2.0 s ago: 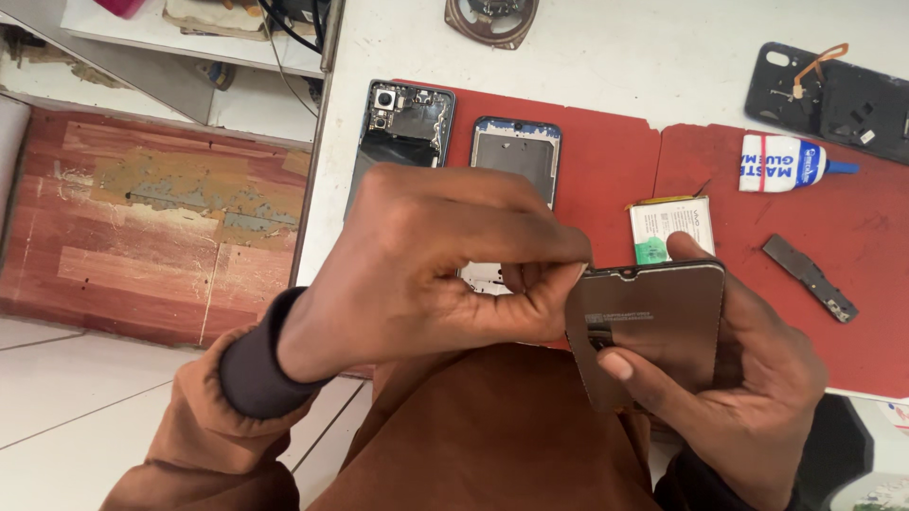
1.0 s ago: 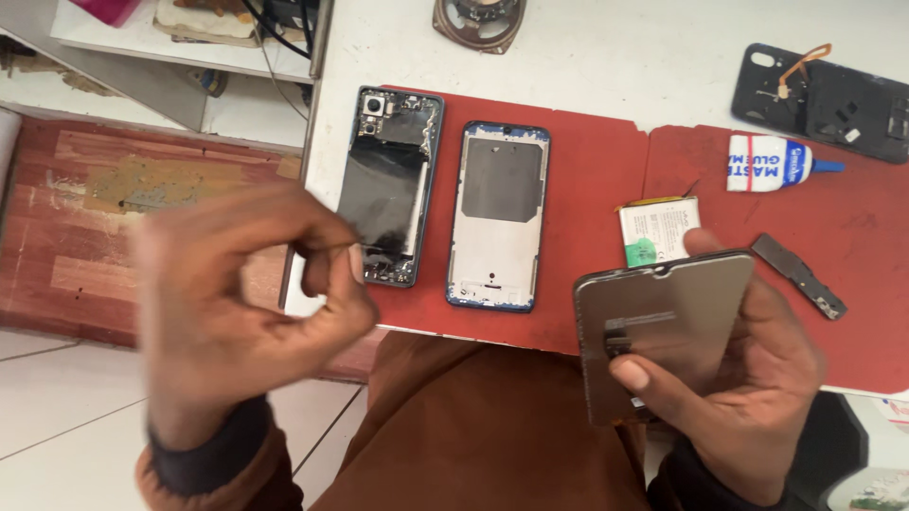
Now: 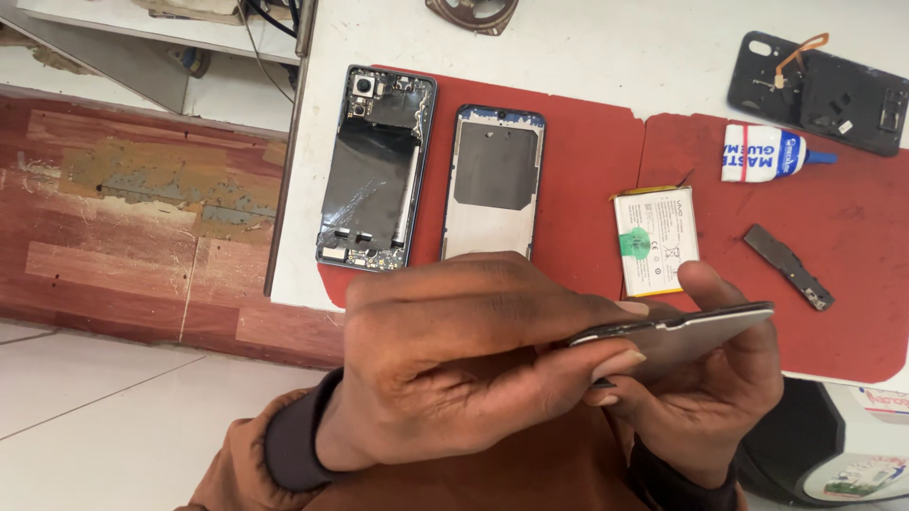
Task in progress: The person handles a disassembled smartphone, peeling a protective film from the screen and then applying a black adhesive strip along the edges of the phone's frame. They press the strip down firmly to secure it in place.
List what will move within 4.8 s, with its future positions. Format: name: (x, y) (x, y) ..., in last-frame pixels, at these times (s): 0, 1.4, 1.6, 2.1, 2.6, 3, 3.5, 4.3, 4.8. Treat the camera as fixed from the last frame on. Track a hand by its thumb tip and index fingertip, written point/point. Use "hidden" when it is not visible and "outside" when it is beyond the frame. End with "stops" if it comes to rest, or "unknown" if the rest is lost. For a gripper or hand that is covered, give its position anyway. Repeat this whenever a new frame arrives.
phone display panel: (670, 341) (599, 348) (597, 347) (590, 326) (526, 274) (503, 274) (517, 281) (561, 408) (574, 423)
left hand: (609, 361)/(603, 318) (592, 310)/(602, 256) (589, 306)/(600, 258) (485, 166)/(569, 217) (466, 157)/(500, 144) (468, 161)/(497, 132) (511, 234)/(495, 137) (556, 507)/(585, 311) (577, 491)/(565, 363)
right hand: (616, 379)/(710, 282) (593, 330)/(538, 372) (597, 353)/(539, 388) (583, 304)/(482, 303) (566, 320)/(472, 327) (583, 347)/(505, 359) (534, 378)/(526, 326) (552, 480)/(607, 394) (569, 427)/(634, 358)

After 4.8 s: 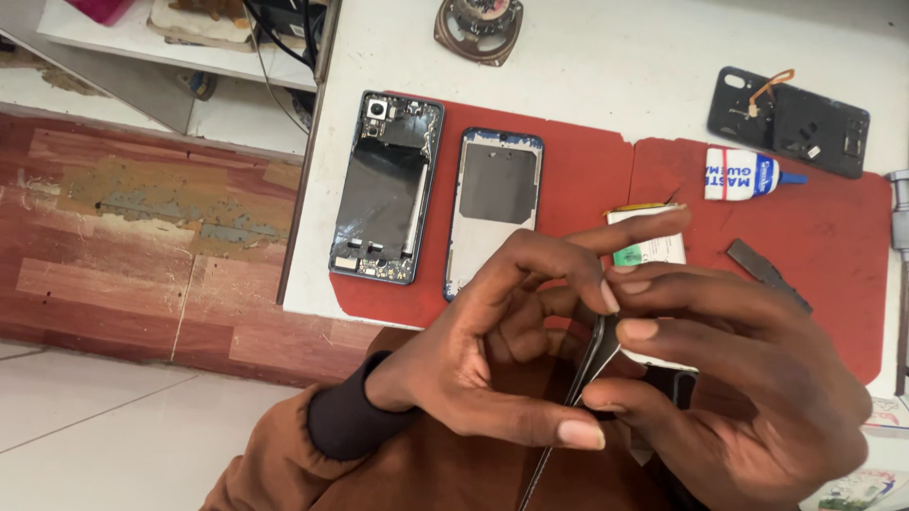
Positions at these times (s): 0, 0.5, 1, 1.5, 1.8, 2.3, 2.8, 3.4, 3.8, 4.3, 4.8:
phone display panel: (585, 376) (566, 362) (581, 364) (580, 353) (579, 356) (581, 360) (586, 366) (575, 371) (573, 362) (561, 341) (563, 357)
left hand: (588, 436)/(577, 319) (559, 420)/(574, 286) (570, 414)/(585, 280) (576, 407)/(590, 269) (587, 406)/(587, 267) (582, 415)/(574, 290) (582, 407)/(583, 286) (581, 433)/(573, 292) (591, 435)/(623, 283) (583, 289)/(553, 159) (569, 302)/(552, 237)
right hand: (579, 386)/(638, 314) (573, 371)/(626, 297) (596, 370)/(621, 294) (588, 361)/(614, 300) (584, 366)/(626, 296) (583, 356)/(621, 303) (609, 335)/(646, 284) (589, 358)/(643, 271) (610, 357)/(633, 315) (650, 292)/(641, 261) (628, 311)/(622, 291)

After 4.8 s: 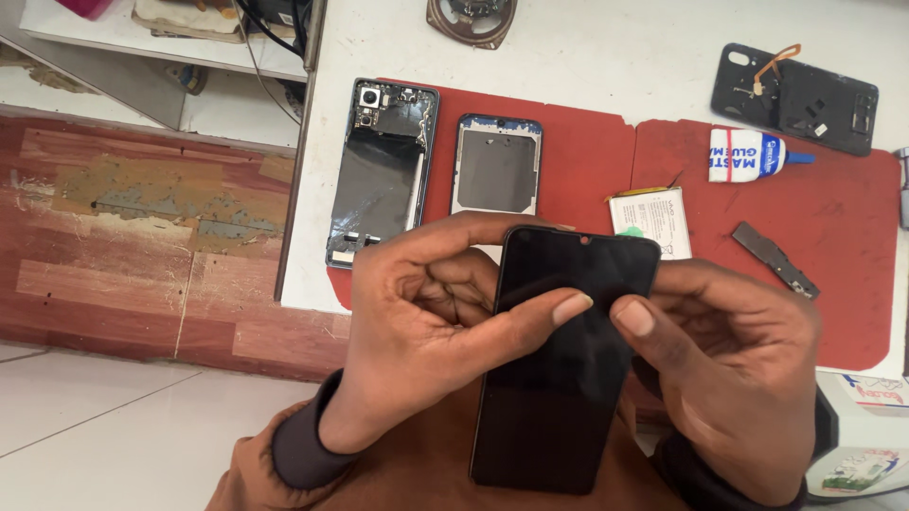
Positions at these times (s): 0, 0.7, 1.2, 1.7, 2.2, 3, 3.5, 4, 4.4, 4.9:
phone display panel: (558, 361) (572, 371) (559, 355) (551, 358) (564, 378) (551, 400) (558, 395) (558, 382) (548, 367) (549, 371)
left hand: (562, 305)/(544, 236) (581, 334)/(579, 258) (575, 314)/(574, 256) (587, 328)/(584, 254) (585, 309)/(580, 268) (542, 278)/(527, 316) (559, 345)/(557, 291) (556, 308)/(559, 273) (521, 273)/(527, 280) (525, 266)/(524, 291)
right hand: (626, 310)/(620, 289) (647, 320)/(666, 320) (642, 315)/(659, 309) (674, 281)/(661, 297) (650, 300)/(640, 300) (632, 303)/(620, 306) (637, 304)/(628, 285) (632, 307)/(635, 286) (611, 313)/(623, 302) (607, 309)/(613, 301)

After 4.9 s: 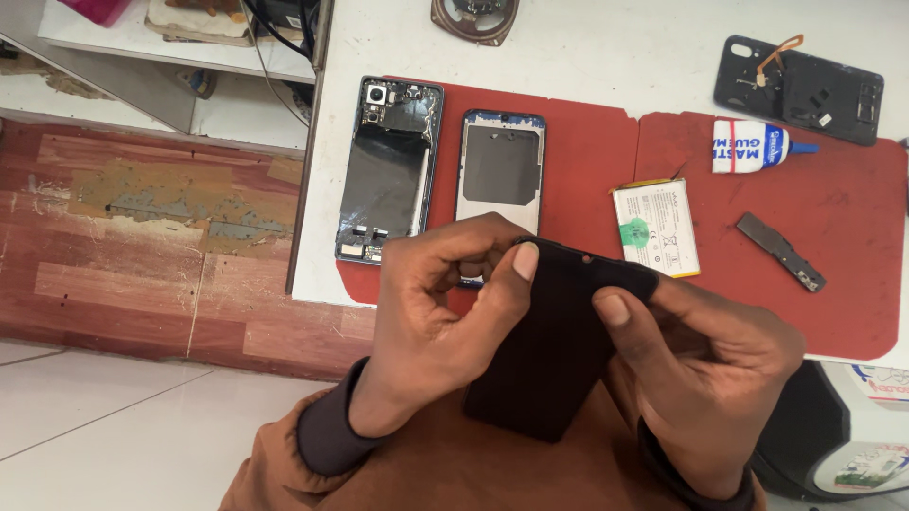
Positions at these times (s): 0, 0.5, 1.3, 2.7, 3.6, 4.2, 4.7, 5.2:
phone display panel: (557, 341) (516, 297) (411, 266) (646, 102) (622, 102) stops
blue phone frame: (500, 196) (500, 196) (500, 196) (524, 274) (603, 330) (602, 340) (595, 334) (586, 333)
left hand: (530, 253)/(529, 279) (414, 260)/(453, 248) (329, 194)/(348, 206) (537, 241)/(505, 154) (586, 240)/(610, 182) (571, 233)/(571, 202) (548, 231)/(567, 187) (550, 214)/(543, 201)
right hand: (611, 297)/(616, 290) (566, 392)/(609, 269) (580, 384)/(546, 243) (684, 163)/(698, 110) (702, 298)/(681, 257) (619, 339)/(643, 314) (617, 329)/(634, 319) (610, 326)/(629, 310)

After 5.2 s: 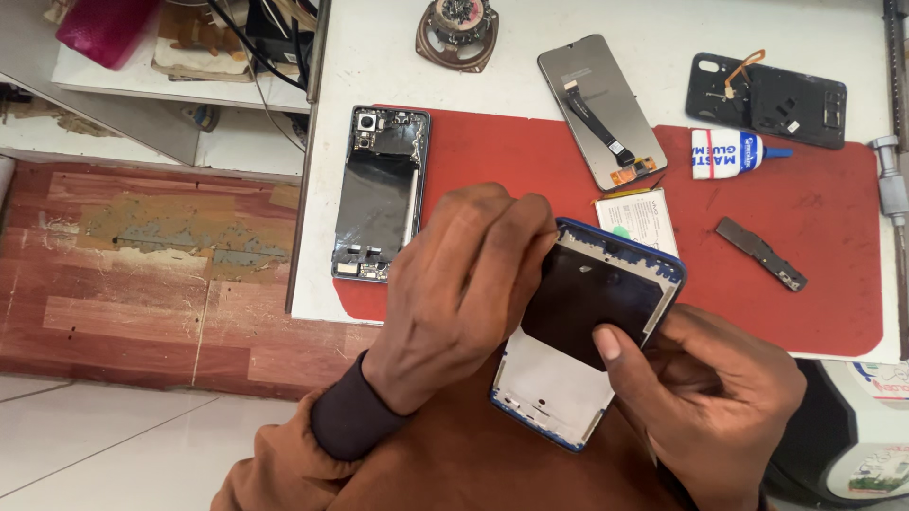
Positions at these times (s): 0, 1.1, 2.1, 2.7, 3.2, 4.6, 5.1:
blue phone frame: (585, 334) (623, 277) (506, 345) (561, 292) (527, 276) (579, 220) (591, 211)
black flex cable with small circuit board: hidden (507, 271) (398, 359) (496, 244) (473, 228) (553, 262) (566, 241)
small flat dark blade: (746, 241) (746, 241) (746, 241) (746, 241) (761, 214) (715, 250) (716, 253)
left hand: (545, 221)/(536, 209) (610, 449)/(616, 432) (361, 206)/(379, 215) (527, 240)/(592, 237) (442, 177)/(549, 162) (575, 326)/(559, 269) (573, 326)/(581, 311)
right hand: (610, 328)/(628, 312) (645, 291)/(650, 272) (561, 322)/(533, 297) (644, 245)/(657, 220) (778, 220)/(779, 226) (632, 260)/(686, 260) (622, 257)/(679, 265)

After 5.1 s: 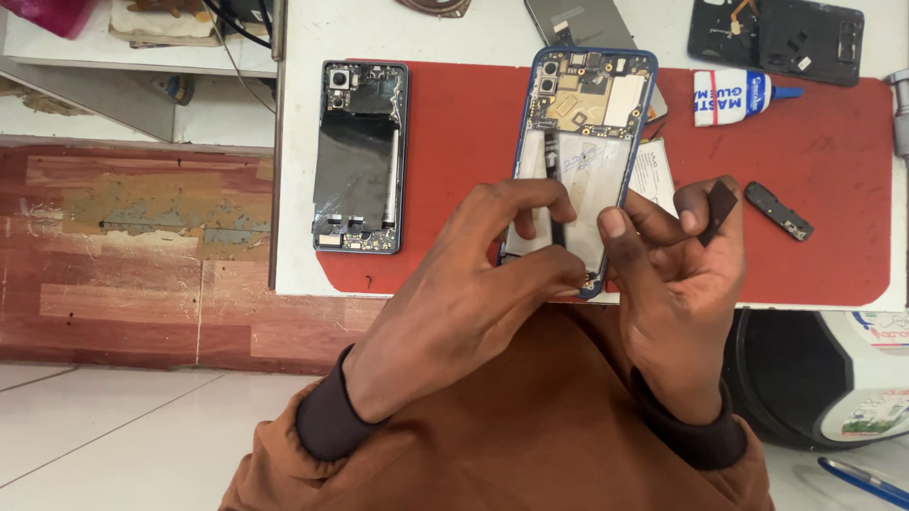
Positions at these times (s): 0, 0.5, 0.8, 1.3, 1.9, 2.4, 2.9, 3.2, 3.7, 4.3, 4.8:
blue phone frame: (579, 170) (593, 162) (595, 163) (576, 179) (584, 173) (713, 139) (708, 151) (483, 216) (492, 262) (516, 255) (522, 254)
black flex cable with small circuit board: (555, 206) (588, 195) (590, 191) (577, 208) (632, 277) (488, 135) (465, 118) stops
small flat dark blade: (717, 210) (721, 209) (725, 205) (710, 207) (718, 212) (844, 217) (656, 306) (539, 362) hidden hidden hidden
left hand: (565, 296)/(572, 280) (567, 272)/(565, 242) (550, 273)/(547, 239) (559, 275)/(556, 248) (551, 262)/(557, 240) (504, 199)/(495, 185) (485, 188)/(497, 147) (378, 198)/(450, 110) (382, 221)/(471, 205) (425, 188)/(534, 161) (443, 205)/(538, 189)
right hand: (616, 219)/(678, 225) (620, 213)/(681, 224) (628, 206)/(689, 221) (619, 212)/(673, 224) (617, 215)/(683, 216) (720, 196)/(804, 205) (701, 225)/(797, 230) (506, 324)/(565, 322) (556, 269)/(569, 235) (501, 279)/(519, 241) (482, 287)/(502, 253)

